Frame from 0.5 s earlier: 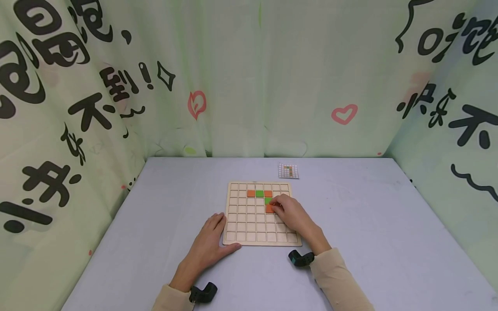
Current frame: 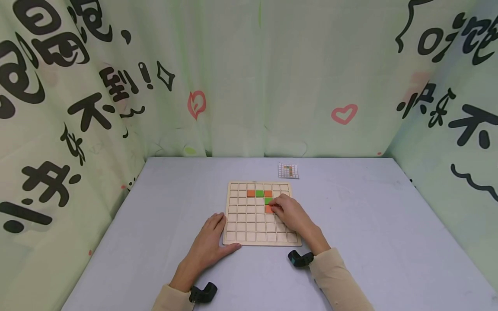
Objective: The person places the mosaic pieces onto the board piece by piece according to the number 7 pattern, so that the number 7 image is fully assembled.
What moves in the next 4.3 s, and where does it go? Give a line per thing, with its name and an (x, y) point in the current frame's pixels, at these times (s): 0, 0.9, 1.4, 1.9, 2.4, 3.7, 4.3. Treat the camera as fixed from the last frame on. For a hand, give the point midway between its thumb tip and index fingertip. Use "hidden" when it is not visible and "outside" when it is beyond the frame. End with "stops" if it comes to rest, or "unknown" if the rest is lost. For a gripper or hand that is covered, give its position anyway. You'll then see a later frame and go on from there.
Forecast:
right hand: (276, 206) (276, 207) (276, 207) (276, 207) (277, 206) (282, 202) (287, 203)

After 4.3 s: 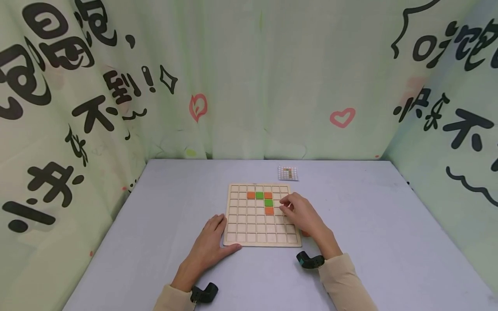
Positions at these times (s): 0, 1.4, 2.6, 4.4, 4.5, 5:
right hand: (286, 204) (302, 206) (307, 215) stops

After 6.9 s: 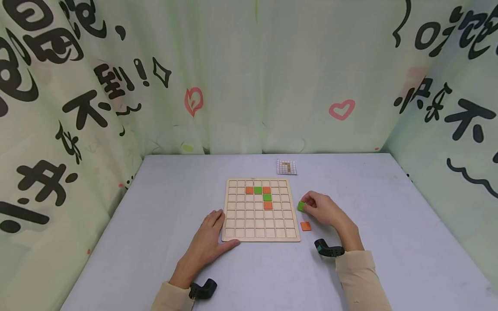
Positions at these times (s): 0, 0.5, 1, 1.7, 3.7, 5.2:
green square mosaic tile: (301, 206) (300, 205) (299, 204) (296, 202) (276, 207) (269, 214)
right hand: (308, 204) (307, 202) (306, 201) (303, 199) (283, 205) (276, 210)

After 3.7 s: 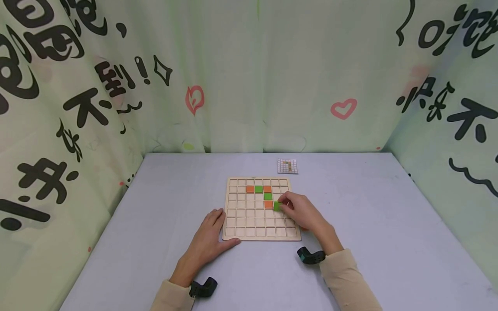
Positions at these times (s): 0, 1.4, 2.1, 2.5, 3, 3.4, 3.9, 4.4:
green square mosaic tile: (277, 206) (269, 213) stops
right hand: (284, 204) (277, 210) stops

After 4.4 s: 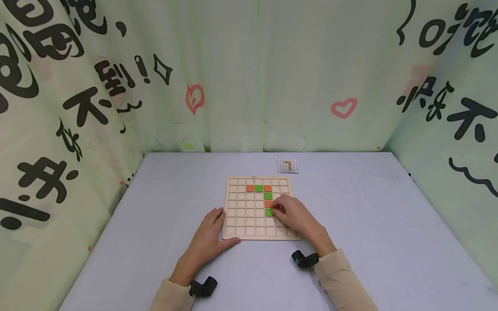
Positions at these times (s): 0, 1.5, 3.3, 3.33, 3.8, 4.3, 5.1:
right hand: (277, 209) (283, 206) (294, 205) (294, 205) (295, 206) (294, 207) (300, 213)

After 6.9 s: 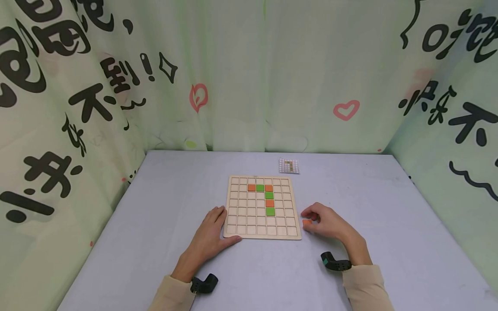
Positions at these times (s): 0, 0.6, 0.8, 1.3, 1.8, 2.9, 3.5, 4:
orange square mosaic tile: (307, 223) (307, 222) (307, 222) (307, 222) (307, 221) (307, 220) (304, 212) (300, 209)
right hand: (308, 220) (310, 220) (310, 220) (310, 220) (309, 218) (310, 215) (307, 207) (303, 205)

